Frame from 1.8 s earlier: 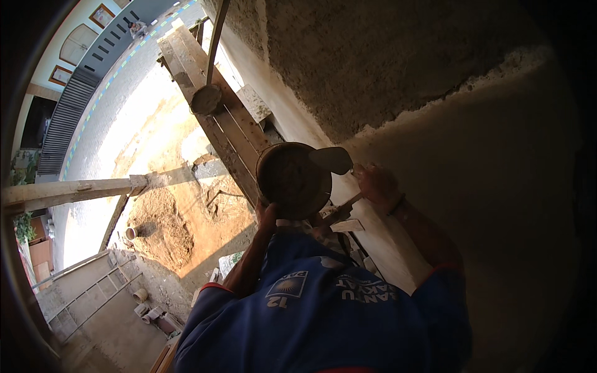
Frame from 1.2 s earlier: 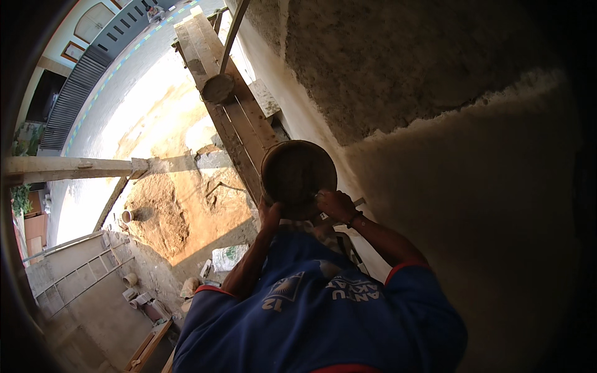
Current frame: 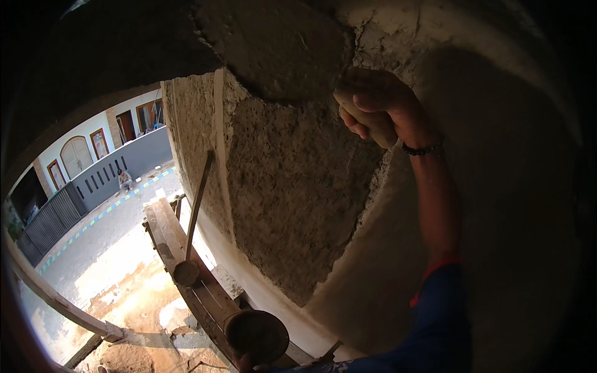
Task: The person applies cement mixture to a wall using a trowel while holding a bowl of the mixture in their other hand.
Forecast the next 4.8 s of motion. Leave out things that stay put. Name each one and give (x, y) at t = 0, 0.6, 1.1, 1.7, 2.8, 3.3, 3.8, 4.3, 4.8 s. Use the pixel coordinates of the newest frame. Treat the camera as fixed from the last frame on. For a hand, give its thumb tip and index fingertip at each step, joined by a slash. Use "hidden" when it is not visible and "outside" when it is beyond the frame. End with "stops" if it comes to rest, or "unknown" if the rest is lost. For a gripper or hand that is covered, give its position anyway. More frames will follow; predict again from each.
round black cement bowl: (257, 338) (263, 336) (269, 334) (264, 332) (256, 332) (269, 335) (271, 334) (273, 333) (259, 333)
metal trowel with wooden handle: (298, 58) (296, 269) (277, 334) (274, 327) (384, 125) (288, 318) (281, 344) (282, 312) (330, 113)
left hand: (250, 353)/(244, 349) (255, 355)/(251, 350) (260, 355)/(252, 348) (256, 353)/(249, 348) (260, 363)/(254, 352) (260, 357)/(253, 350) (259, 356)/(251, 348) (264, 349)/(256, 339) (252, 345)/(246, 339)
right hand: (352, 95)/(337, 89) (331, 274)/(325, 260) (293, 335)/(294, 333) (297, 333)/(294, 325) (413, 157)/(411, 144) (305, 321)/(303, 318) (294, 349)/(293, 344) (312, 323)/(310, 311) (413, 151)/(389, 114)

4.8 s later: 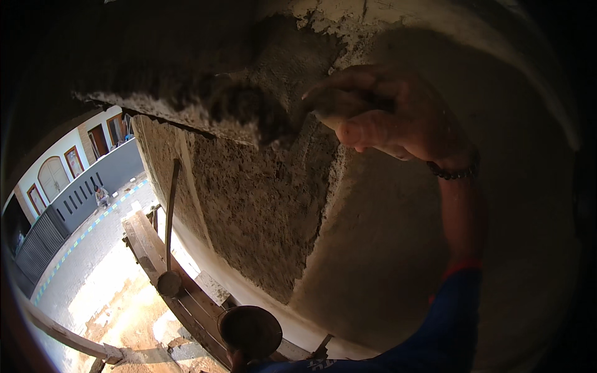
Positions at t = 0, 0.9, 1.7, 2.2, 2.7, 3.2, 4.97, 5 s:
round black cement bowl: (250, 333) (263, 332) (263, 332) (257, 329) (253, 331) (257, 331) (267, 332) (268, 332)
metal trowel with wooden handle: (243, 112) (284, 300) (271, 334) (274, 277) (349, 143) (316, 245) (296, 243) (298, 235)
left hand: (245, 346)/(238, 340) (253, 351)/(245, 344) (253, 353)/(247, 345) (250, 348)/(245, 340) (252, 351)/(247, 346) (262, 362)/(252, 353) (256, 349)/(253, 342) (257, 349)/(252, 341)
right hand: (345, 141)/(319, 100) (308, 304)/(303, 297) (292, 340)/(287, 334) (319, 291)/(314, 271) (389, 168)/(394, 153) (350, 255)/(346, 241) (348, 257)/(345, 234) (354, 251)/(351, 227)

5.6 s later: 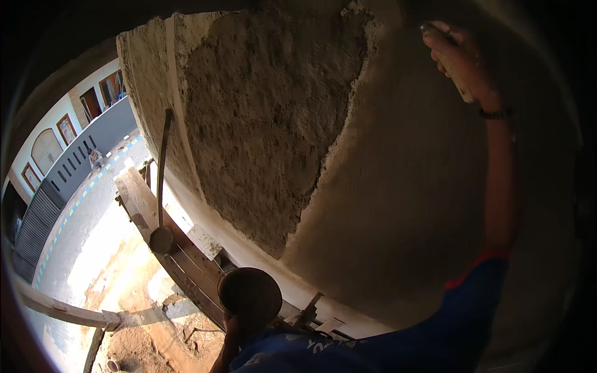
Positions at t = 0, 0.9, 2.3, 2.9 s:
metal trowel with wooden handle: (412, 21) (260, 296) (291, 54) (349, 78)
right hand: (425, 41)/(421, 33) (274, 298)/(275, 296) (388, 87)/(363, 67) (391, 112)/(385, 99)

